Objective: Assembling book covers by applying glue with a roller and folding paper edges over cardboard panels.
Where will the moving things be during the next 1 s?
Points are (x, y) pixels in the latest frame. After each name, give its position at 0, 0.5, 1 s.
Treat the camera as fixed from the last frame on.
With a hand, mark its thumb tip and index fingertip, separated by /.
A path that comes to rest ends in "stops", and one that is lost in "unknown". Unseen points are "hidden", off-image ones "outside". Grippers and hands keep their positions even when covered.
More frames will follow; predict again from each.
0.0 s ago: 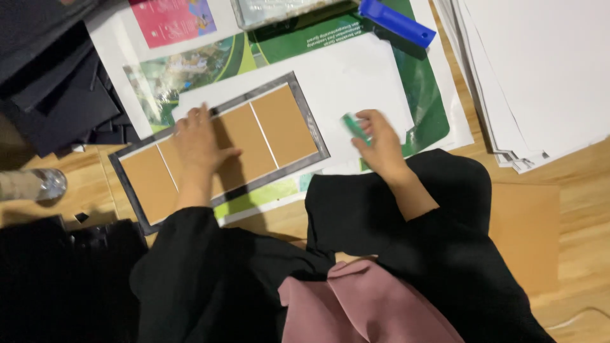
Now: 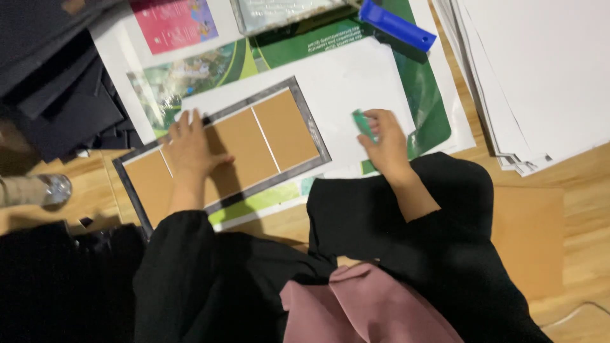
small green folding tool: (363, 126) (377, 116) (374, 110)
left hand: (231, 162)/(197, 113) (177, 153)/(167, 133) (38, 86)/(9, 39)
right hand: (360, 141)/(365, 118) (369, 117)/(373, 106) (367, 112)/(370, 101)

